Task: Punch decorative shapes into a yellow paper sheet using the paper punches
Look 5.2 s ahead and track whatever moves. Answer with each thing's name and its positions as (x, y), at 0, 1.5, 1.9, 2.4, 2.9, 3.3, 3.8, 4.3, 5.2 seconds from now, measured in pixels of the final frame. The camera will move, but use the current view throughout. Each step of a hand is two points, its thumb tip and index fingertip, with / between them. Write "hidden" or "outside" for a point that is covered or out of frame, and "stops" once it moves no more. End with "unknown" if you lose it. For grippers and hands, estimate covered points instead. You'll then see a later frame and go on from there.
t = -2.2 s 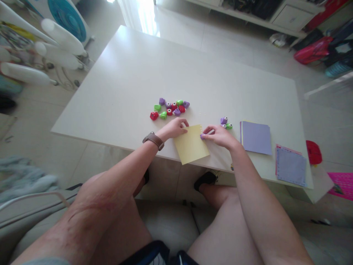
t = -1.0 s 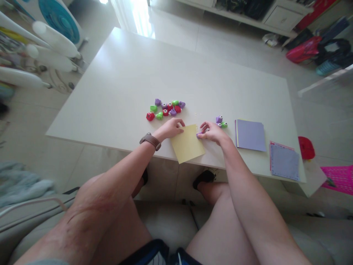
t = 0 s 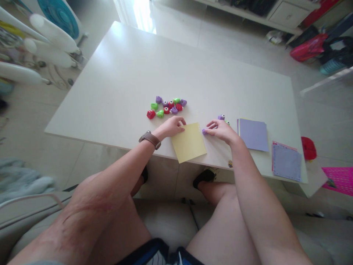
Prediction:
purple paper punch: (204, 132) (211, 131) (209, 132) (210, 131) (212, 131) (213, 130) (215, 130) (216, 130) (220, 130)
green paper punch: (160, 113) (160, 113) (160, 113) (160, 113) (160, 113) (160, 113) (160, 114) (168, 114) (193, 124)
left hand: (183, 130)/(185, 127) (178, 131)/(182, 127) (179, 131)/(182, 127) (179, 131)/(183, 127) (176, 124)/(181, 121) (159, 116)/(160, 109) (156, 116)/(160, 112) (169, 117)/(171, 112) (187, 128)/(193, 122)
right hand: (204, 131)/(206, 128) (211, 132)/(204, 131) (208, 134)/(202, 134) (210, 127)/(205, 119) (208, 127)/(204, 122) (212, 132)/(207, 126) (218, 132)/(211, 130) (207, 127)/(205, 123) (186, 125)/(190, 122)

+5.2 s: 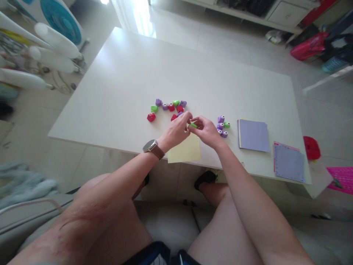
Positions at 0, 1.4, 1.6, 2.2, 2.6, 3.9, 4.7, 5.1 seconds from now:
green paper punch: (192, 126) (198, 121) (197, 124) (195, 127) (194, 119) (195, 119) (190, 115) (189, 115)
left hand: (187, 130)/(193, 123) (201, 127)/(198, 121) (200, 130)/(198, 124) (201, 134)/(197, 129) (198, 124)/(197, 115) (195, 119)/(194, 113) (190, 116)/(188, 109) (190, 115)/(187, 108)
right hand: (186, 127)/(190, 124) (194, 125)/(195, 120) (192, 129)/(193, 123) (191, 131)/(193, 129) (194, 124)/(193, 119) (197, 118)/(196, 119) (191, 112)/(190, 116) (190, 112)/(189, 114)

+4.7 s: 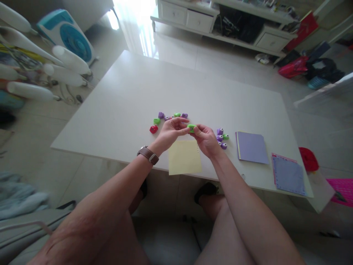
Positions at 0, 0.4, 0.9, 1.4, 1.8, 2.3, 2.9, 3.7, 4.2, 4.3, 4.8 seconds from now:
green paper punch: (191, 128) (190, 128) (190, 126) (193, 128) (201, 138) (202, 146) stops
left hand: (192, 129)/(189, 122) (191, 128)/(189, 122) (190, 126)/(187, 120) (196, 132)/(191, 123) (186, 152)/(187, 141) (183, 153)/(182, 142) (181, 144)/(185, 140) stops
right hand: (193, 126)/(191, 129) (192, 126)/(190, 127) (190, 124)/(190, 126) (196, 128)/(195, 124) (200, 140)/(201, 136) (206, 149)/(202, 147) stops

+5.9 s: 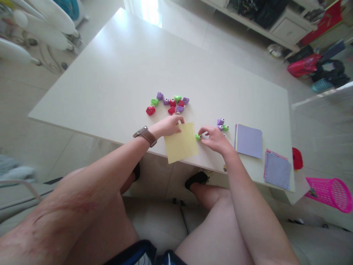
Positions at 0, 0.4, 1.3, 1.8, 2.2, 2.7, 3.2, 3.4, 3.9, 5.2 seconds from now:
right hand: (204, 139)/(199, 137) (204, 139)/(199, 137) (204, 139)/(199, 137) (204, 139)/(199, 137) (204, 139)/(199, 137) (200, 140)/(196, 136) (197, 136)/(198, 133) (196, 136)/(198, 132) (196, 137)/(199, 131) (194, 136)/(195, 126)

